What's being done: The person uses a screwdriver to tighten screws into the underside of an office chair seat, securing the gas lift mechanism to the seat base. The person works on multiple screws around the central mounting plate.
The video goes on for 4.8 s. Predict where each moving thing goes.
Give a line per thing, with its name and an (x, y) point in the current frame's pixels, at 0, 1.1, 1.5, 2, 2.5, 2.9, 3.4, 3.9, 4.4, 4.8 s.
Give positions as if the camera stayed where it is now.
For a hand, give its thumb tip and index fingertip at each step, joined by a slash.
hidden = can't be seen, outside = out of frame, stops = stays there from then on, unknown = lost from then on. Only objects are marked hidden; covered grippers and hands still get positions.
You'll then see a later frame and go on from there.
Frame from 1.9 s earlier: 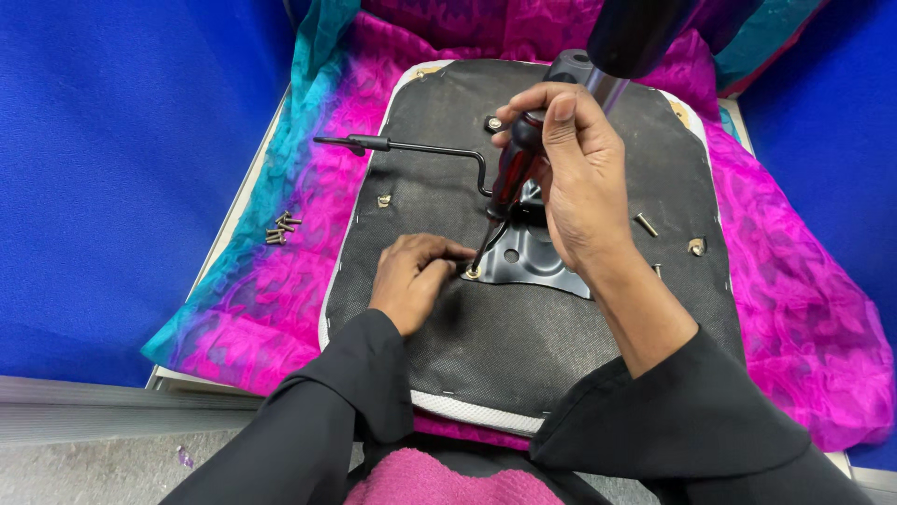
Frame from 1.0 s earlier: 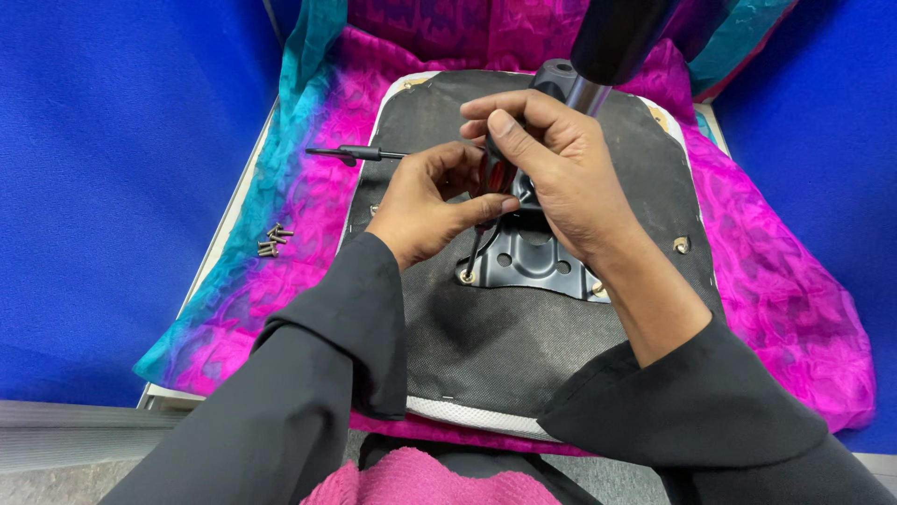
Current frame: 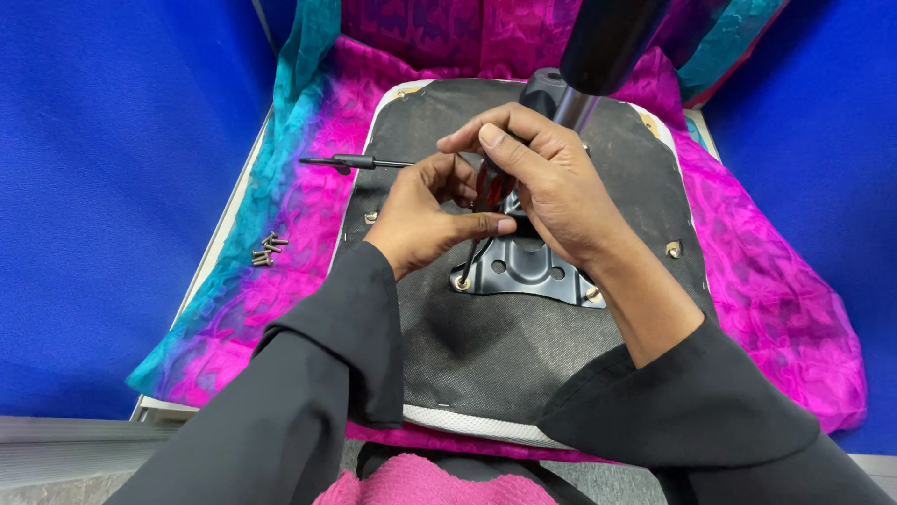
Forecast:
red and black screwdriver: (488, 196) (496, 197) (496, 198) (498, 200) (498, 201) (501, 201) (503, 204) stops
left hand: (504, 227)/(488, 192) (502, 224)/(501, 188) (500, 224)/(499, 188) (497, 221)/(501, 186) (510, 234)/(489, 202) (499, 219)/(508, 193) (521, 234)/(499, 196) (504, 230)/(504, 194) stops
right hand: (488, 131)/(460, 138) (512, 120)/(487, 146) (520, 120)/(493, 146) (519, 121)/(493, 152) (518, 121)/(496, 158) (527, 121)/(507, 156) (526, 123)/(508, 162) stops

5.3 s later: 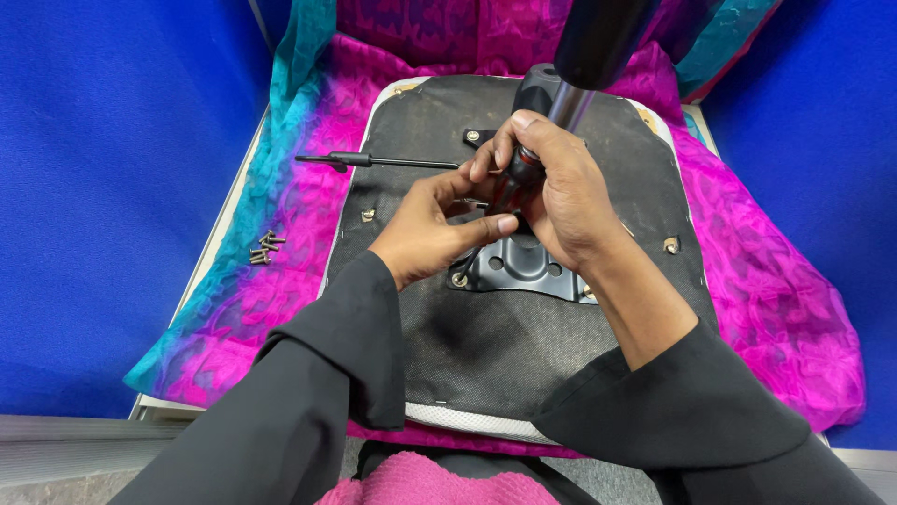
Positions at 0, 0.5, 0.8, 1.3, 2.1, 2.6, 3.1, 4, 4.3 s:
right hand: (525, 118)/(507, 161) (525, 120)/(505, 163) (527, 119)/(506, 163) (527, 120)/(505, 165) (522, 126)/(502, 173) (522, 125)/(502, 174) (529, 133)/(506, 178) (543, 141)/(518, 189) (546, 138)/(524, 184)

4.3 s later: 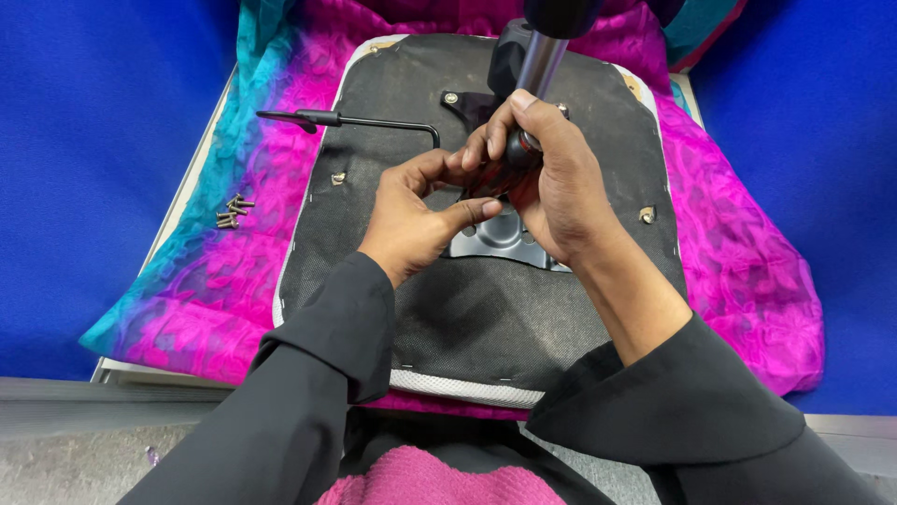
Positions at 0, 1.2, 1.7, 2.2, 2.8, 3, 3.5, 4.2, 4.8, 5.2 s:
red and black screwdriver: (496, 180) (480, 175) (488, 168) (480, 167) (480, 176) stops
left hand: (495, 211)/(479, 175) (490, 205)/(471, 180) (502, 192)/(470, 170) (494, 198)/(485, 158) (494, 208)/(477, 173) (497, 205)/(464, 182) (488, 208)/(491, 174) (497, 205)/(491, 162) (502, 205)/(468, 172) (484, 200)/(488, 165)
right hand: (525, 98)/(501, 149) (512, 85)/(485, 144) (526, 71)/(490, 131) (511, 70)/(478, 135) (506, 81)/(474, 139) (506, 85)/(478, 141) (512, 91)/(483, 147) (513, 83)/(486, 140) stops

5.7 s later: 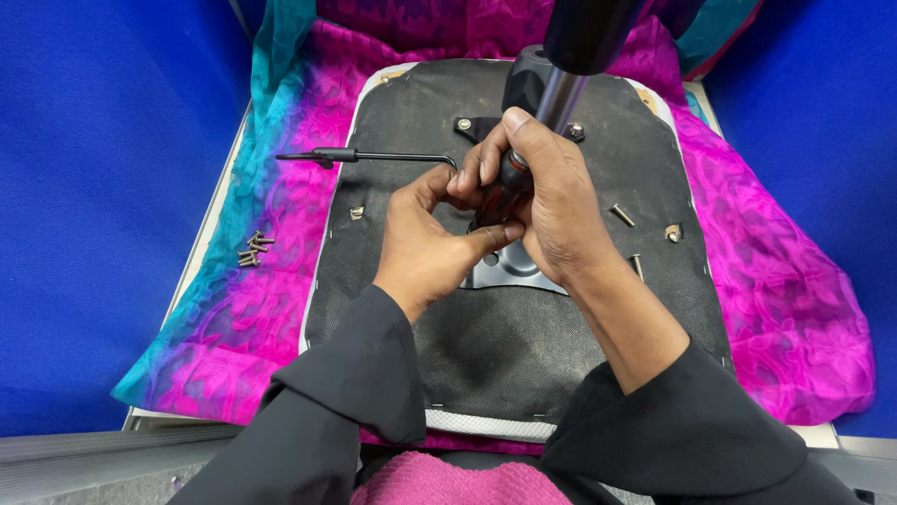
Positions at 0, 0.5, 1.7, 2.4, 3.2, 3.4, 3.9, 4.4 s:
left hand: (515, 232)/(485, 203) (503, 229)/(500, 194) (501, 223)/(503, 196) (520, 228)/(473, 206) (514, 237)/(470, 217) (515, 240)/(491, 203) stops
right hand: (522, 115)/(493, 173) (528, 115)/(496, 171) (534, 105)/(503, 162) (520, 111)/(492, 165) (513, 131)/(492, 180) stops

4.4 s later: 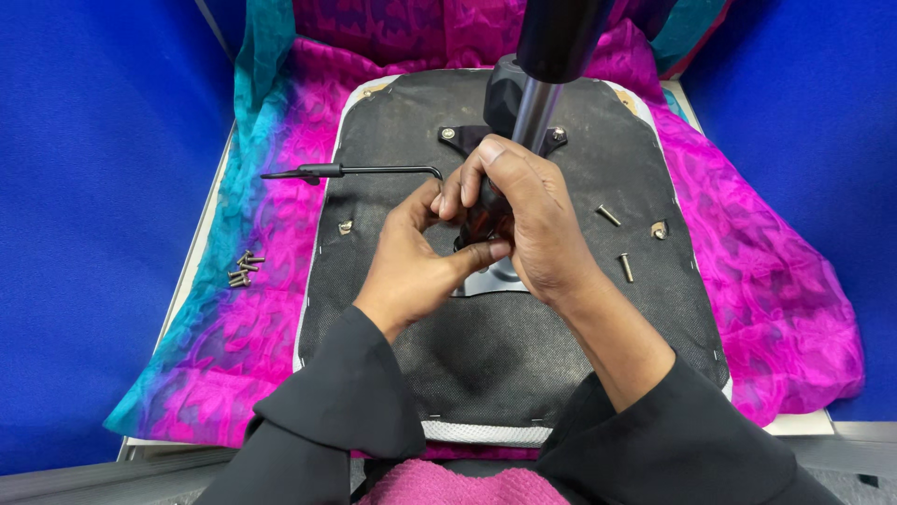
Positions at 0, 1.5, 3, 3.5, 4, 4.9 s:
red and black screwdriver: (481, 222) (489, 221) (492, 230) (496, 234) (474, 246) (452, 235)
left hand: (503, 250)/(472, 216) (503, 246)/(472, 215) (441, 290)/(434, 265) (442, 294)/(426, 272) (440, 295)/(430, 283) (444, 296)/(426, 285)
right hand: (495, 147)/(475, 196) (501, 148)/(483, 191) (532, 146)/(514, 183) (585, 142)/(522, 184) (501, 158)/(500, 217) (483, 123)/(460, 174)

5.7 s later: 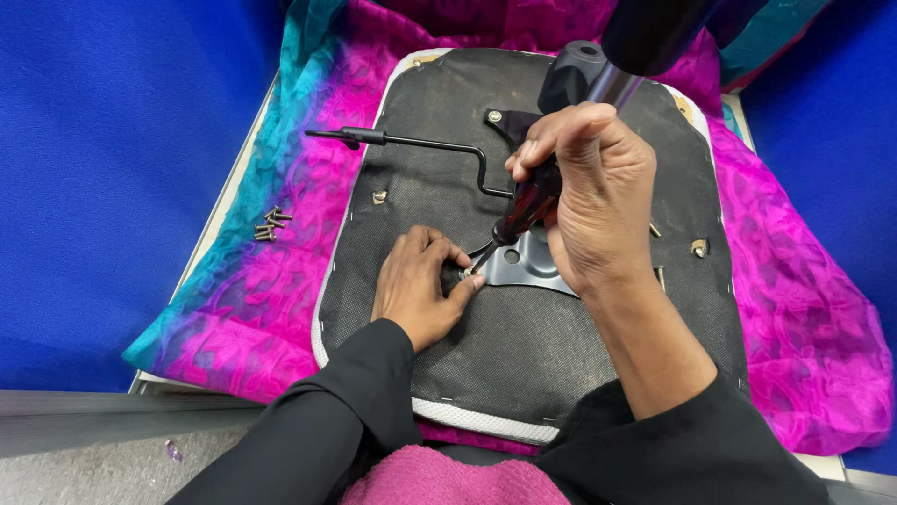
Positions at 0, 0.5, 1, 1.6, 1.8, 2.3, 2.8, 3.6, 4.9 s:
red and black screwdriver: (521, 212) (510, 196) (519, 200) (517, 207) (522, 206) (536, 214) (534, 213) (544, 206) (633, 222)
left hand: (481, 281)/(461, 266) (480, 275)/(465, 262) (483, 281)/(466, 265) (479, 276)/(470, 262) (481, 278)/(470, 257) (487, 277)/(474, 262) (494, 287)/(466, 270) (488, 280)/(471, 268) (485, 273)/(481, 261)
right hand: (585, 131)/(543, 158) (525, 107)/(509, 126) (566, 112)/(544, 142) (569, 131)/(527, 157) (581, 123)/(523, 148) (612, 147)/(577, 148) (622, 148)/(572, 125) (658, 119)/(583, 143) (813, 160)/(718, 173)

